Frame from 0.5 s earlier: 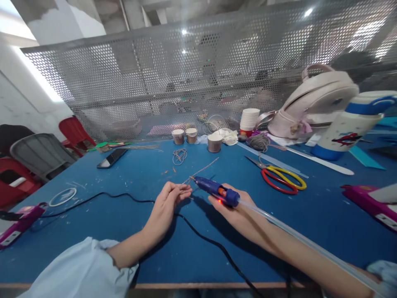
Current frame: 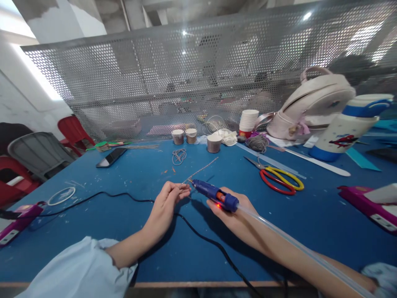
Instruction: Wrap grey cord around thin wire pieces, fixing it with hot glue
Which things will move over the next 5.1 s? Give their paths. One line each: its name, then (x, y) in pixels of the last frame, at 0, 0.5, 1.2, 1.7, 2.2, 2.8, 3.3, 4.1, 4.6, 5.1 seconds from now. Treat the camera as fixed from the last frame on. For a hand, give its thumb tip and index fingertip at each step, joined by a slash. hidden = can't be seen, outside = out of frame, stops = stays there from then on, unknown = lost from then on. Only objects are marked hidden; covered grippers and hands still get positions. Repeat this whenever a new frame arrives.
thin wire wrapped in grey cord: (197, 173) (197, 173) (198, 174) (197, 174) (198, 175) (198, 174) (198, 174) (188, 170) (190, 169) (197, 171)
blue hot glue gun: (217, 195) (218, 198) (218, 199) (219, 196) (218, 199) (213, 206) (215, 203) (233, 178) stops
left hand: (180, 186)/(182, 193) (180, 186)/(182, 194) (179, 187)/(183, 193) (180, 187)/(183, 194) (180, 187)/(184, 194) (181, 188)/(186, 192) (181, 187)/(185, 192) (176, 180)/(174, 187) (176, 181)/(174, 188) (180, 185)/(177, 192)
right hand: (210, 200)/(214, 205) (210, 201)/(216, 207) (210, 202)/(214, 209) (211, 200)/(217, 208) (210, 202)/(215, 210) (207, 208)/(210, 214) (207, 208)/(210, 214) (227, 179)/(226, 180) (240, 208)/(247, 212) (186, 181)/(189, 183)

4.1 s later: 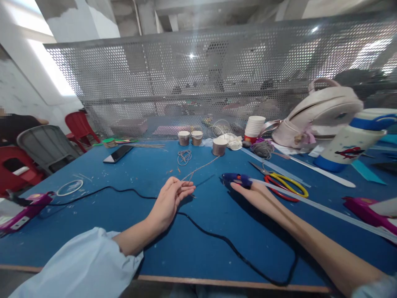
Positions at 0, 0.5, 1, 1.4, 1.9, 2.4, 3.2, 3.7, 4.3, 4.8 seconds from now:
thin wire wrapped in grey cord: (197, 171) (199, 170) (206, 172) (204, 169) (203, 170) (206, 172) (207, 172) (210, 174) stops
left hand: (184, 179)/(182, 186) (184, 181)/(182, 187) (188, 184)/(185, 191) (190, 188)/(188, 193) (191, 187)/(193, 196) (190, 187)/(189, 194) (189, 184)/(186, 198) stops
right hand: (233, 183)/(232, 184) (247, 210)/(252, 215) (194, 181)/(196, 183) (200, 182)/(202, 183) (201, 182)/(204, 185) (201, 183)/(205, 187) (197, 185)/(202, 189) (196, 188)/(200, 190) (195, 189)/(197, 188) (194, 189)/(196, 191)

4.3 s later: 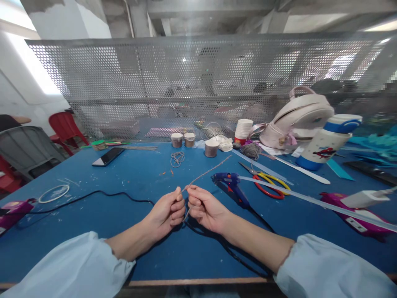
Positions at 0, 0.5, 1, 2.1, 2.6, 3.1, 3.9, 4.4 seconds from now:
thin wire wrapped in grey cord: (203, 174) (203, 172) (202, 172) (190, 169) (193, 174) (188, 170) stops
left hand: (182, 186)/(178, 201) (182, 186)/(179, 201) (184, 189)/(183, 204) (190, 195)/(185, 198) (191, 198)/(184, 198) (191, 195)/(183, 198) (192, 195)/(191, 199) (192, 198)/(185, 198)

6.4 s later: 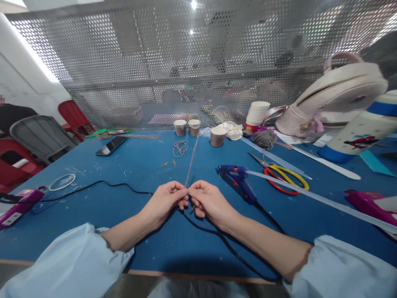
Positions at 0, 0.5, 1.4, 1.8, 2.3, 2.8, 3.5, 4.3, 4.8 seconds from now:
thin wire wrapped in grey cord: (191, 164) (200, 168) (190, 188) (191, 192) (191, 193) (185, 195) (182, 209) (185, 205) (199, 203)
blue hot glue gun: (236, 176) (236, 176) (236, 176) (236, 176) (236, 176) (236, 176) (236, 176) (227, 162) (228, 164)
left hand: (191, 190)/(186, 193) (187, 186)/(187, 192) (173, 185)/(169, 193) (169, 179)/(169, 178) (171, 186)/(179, 189) (181, 181)/(184, 179) (182, 182)/(181, 178) (188, 190)/(184, 181) (208, 192)/(206, 187)
right hand: (187, 188)/(192, 192) (186, 188)/(191, 192) (193, 195)/(187, 187) (187, 192)/(188, 196) (189, 191)/(188, 195) (185, 193)/(185, 199) (254, 193)/(259, 198) (219, 169)/(216, 175) (214, 174)/(214, 175)

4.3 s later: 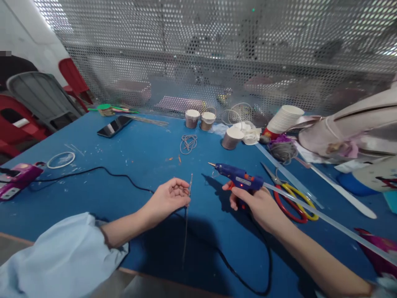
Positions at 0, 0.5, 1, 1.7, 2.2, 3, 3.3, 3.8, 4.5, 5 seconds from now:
thin wire wrapped in grey cord: (187, 215) (202, 216) (206, 200) (197, 186) stops
blue hot glue gun: (242, 180) (241, 182) (251, 175) (239, 191) (238, 192) (239, 191) (238, 193) (237, 193) (241, 190) (242, 189)
left hand: (192, 200)/(189, 188) (213, 205)/(211, 198) (221, 191)/(215, 190) (209, 177)/(204, 176) (208, 177)/(204, 177) (209, 177)/(204, 178) (208, 178)/(204, 179) (209, 177)/(205, 179) stops
right hand: (231, 185)/(225, 188) (224, 189)/(222, 186) (235, 178)/(235, 181) (231, 193)/(234, 200) (231, 196)/(231, 200) (232, 194)/(233, 199) (232, 195)/(232, 200) (231, 196)/(232, 202) (234, 190)/(238, 198) (236, 190)/(239, 198)

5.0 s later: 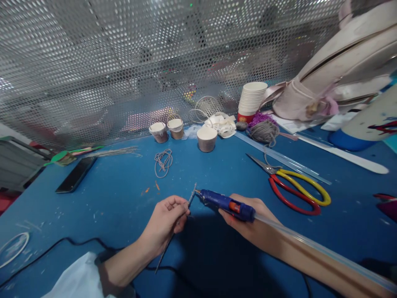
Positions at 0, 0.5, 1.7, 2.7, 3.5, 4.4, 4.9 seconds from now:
thin wire wrapped in grey cord: (179, 222) (178, 224) (179, 223) (173, 227) (183, 225) (196, 248) (195, 260)
blue hot glue gun: (230, 205) (231, 204) (227, 214) (237, 181) (226, 184) stops
left hand: (192, 202)/(187, 207) (191, 203)/(187, 207) (191, 202)/(187, 206) (186, 206)/(182, 206) (195, 221)/(191, 221) (198, 248)/(202, 246) (200, 262)/(199, 263)
right hand: (223, 209)/(230, 218) (225, 207)/(233, 218) (221, 218)/(230, 227) (241, 193)/(244, 186) (191, 219)/(193, 219) (201, 214)/(189, 215) (203, 255)/(196, 259)

